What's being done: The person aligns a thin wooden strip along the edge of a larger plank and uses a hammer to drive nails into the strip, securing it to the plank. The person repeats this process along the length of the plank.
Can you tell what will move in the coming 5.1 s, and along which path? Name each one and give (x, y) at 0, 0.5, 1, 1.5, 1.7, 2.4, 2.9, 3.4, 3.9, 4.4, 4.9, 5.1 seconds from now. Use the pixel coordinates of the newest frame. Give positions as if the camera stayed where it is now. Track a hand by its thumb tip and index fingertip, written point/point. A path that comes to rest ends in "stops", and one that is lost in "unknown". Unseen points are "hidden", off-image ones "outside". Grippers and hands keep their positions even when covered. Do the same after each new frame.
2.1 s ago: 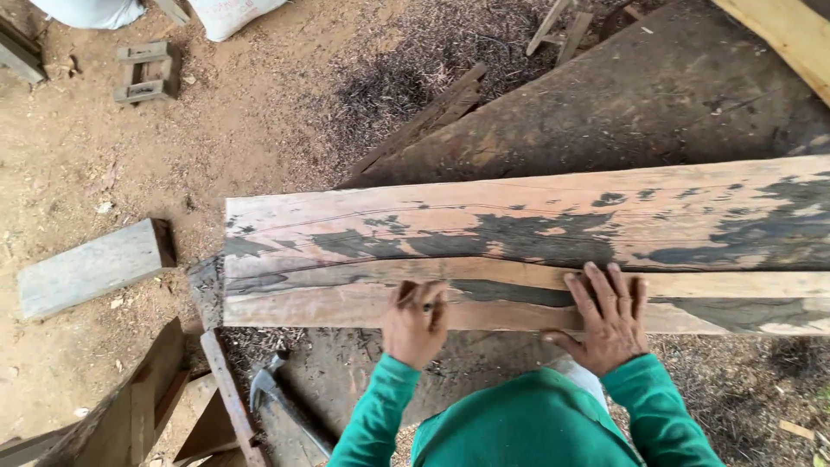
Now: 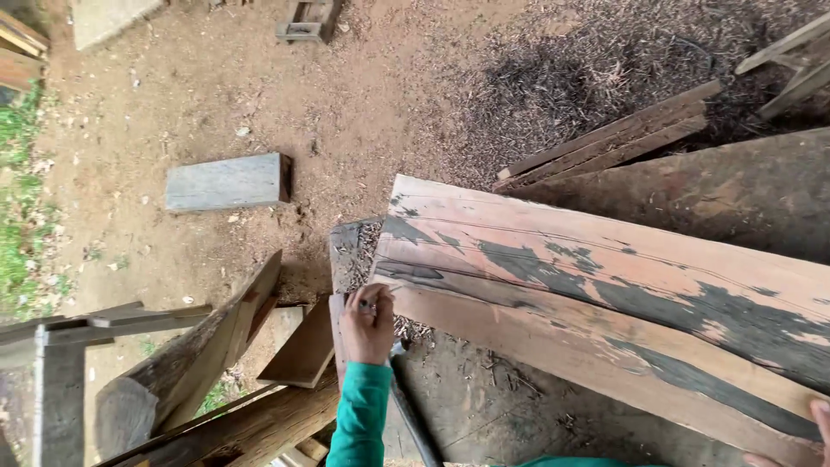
thin curved wooden strip: hidden hidden (779, 400) (819, 408) (822, 406) (813, 402) (795, 387) (810, 390) (797, 395) (792, 394) (786, 391) (782, 391)
marking pen: (372, 301) (341, 296) (458, 255) (460, 268) (463, 280) (463, 321) (409, 333) (374, 285) (421, 321) (549, 349) (683, 395) (719, 408)
left hand: (385, 295)/(385, 288) (352, 288)/(351, 283) (465, 256)/(464, 246) (471, 264)/(468, 256) (473, 275)/(471, 268) (477, 312)/(475, 308) (414, 332)/(412, 324) (382, 279)/(379, 276) (434, 311)/(433, 308) (557, 348)/(558, 335) (691, 393)/(701, 379) (730, 408)/(737, 397)

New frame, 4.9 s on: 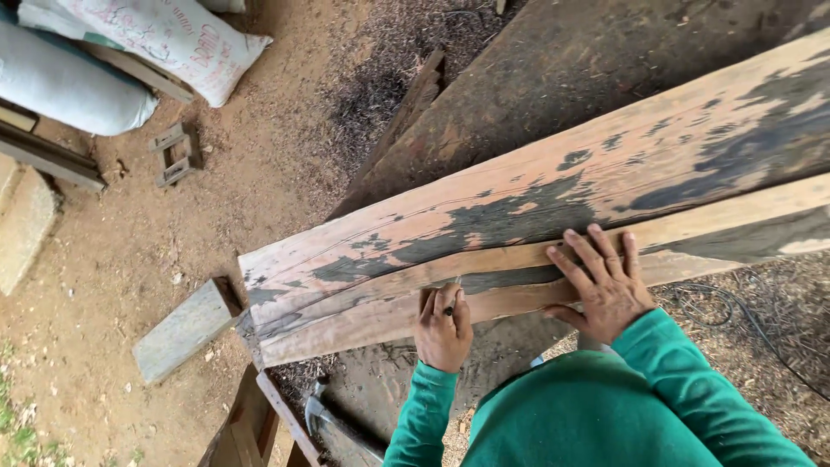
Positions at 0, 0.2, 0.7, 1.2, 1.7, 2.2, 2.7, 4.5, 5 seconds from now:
thin curved wooden strip: (519, 257) (528, 257) (554, 254) (579, 248) (611, 242) (653, 231) (680, 219) (506, 255) (581, 266)
marking pen: (451, 301) (485, 294) (586, 282) (674, 258) (787, 224) outside outside (435, 389) (435, 389)
left hand: (458, 296)/(455, 283) (488, 291)/(484, 281) (566, 283)/(563, 270) (638, 263)/(638, 251) (723, 240)/(733, 224) (807, 216)/(825, 199) outside unknown
right hand: (548, 315)/(554, 247) (571, 313)/(566, 249) (649, 300)/(666, 241) (714, 283)/(746, 231) (752, 269)/(785, 215) (780, 269)/outside (788, 266)/outside (666, 242)/(663, 212) (706, 254)/(724, 227)

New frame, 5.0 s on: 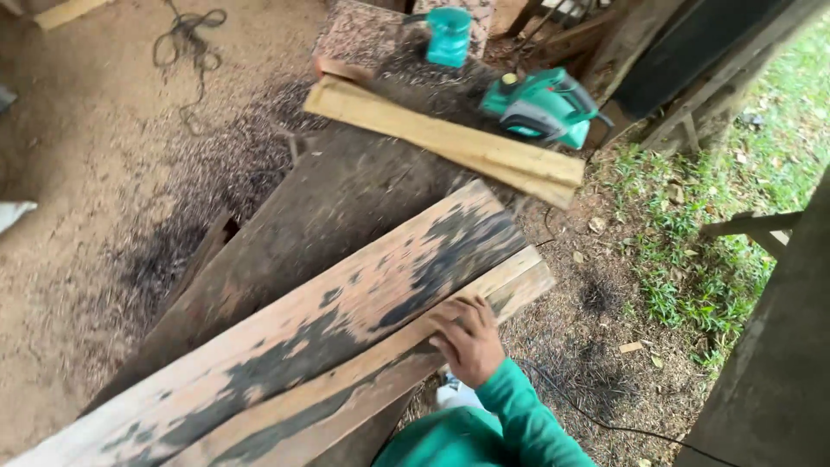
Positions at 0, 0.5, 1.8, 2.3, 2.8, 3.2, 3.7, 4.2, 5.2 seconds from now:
thin curved wooden strip: (335, 379) (425, 331) (419, 353) (452, 336) (435, 349) (388, 391) (358, 393) (337, 403) (340, 416)
claw hammer: hidden (472, 322) (730, 180) (805, 194) (692, 178) (419, 445) outside outside outside
right hand: (435, 342)/(434, 318) (544, 244)/(539, 236) (565, 243)/(563, 236) (568, 241)/(564, 237) (567, 245)/(565, 248) (597, 245)/(586, 241) (398, 407)/(383, 372) (362, 415)/(355, 385) (363, 422)/(355, 392)

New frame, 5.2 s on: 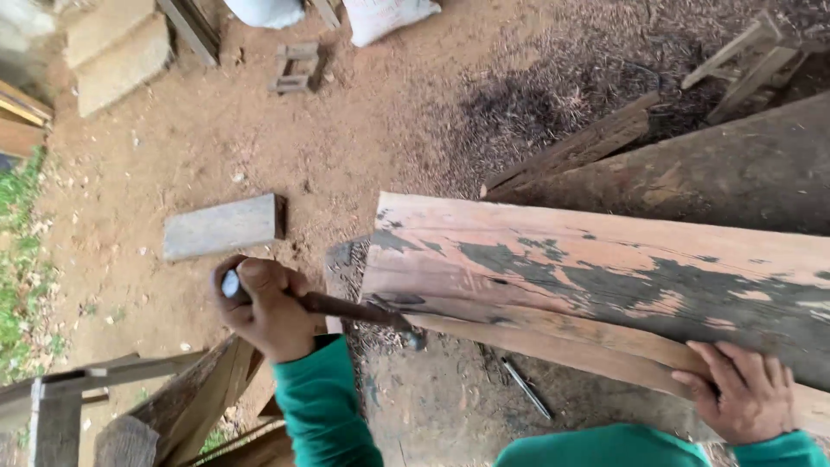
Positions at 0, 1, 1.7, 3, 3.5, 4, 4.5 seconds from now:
thin curved wooden strip: (655, 348) (651, 345) (639, 342) (750, 361) (779, 357) (680, 354) (671, 342)
claw hammer: (340, 307) hidden (364, 437) hidden hidden hidden hidden
right hand: (679, 370)/(696, 343) (650, 365)/(669, 335) (670, 369)/(685, 342) outside outside outside outside

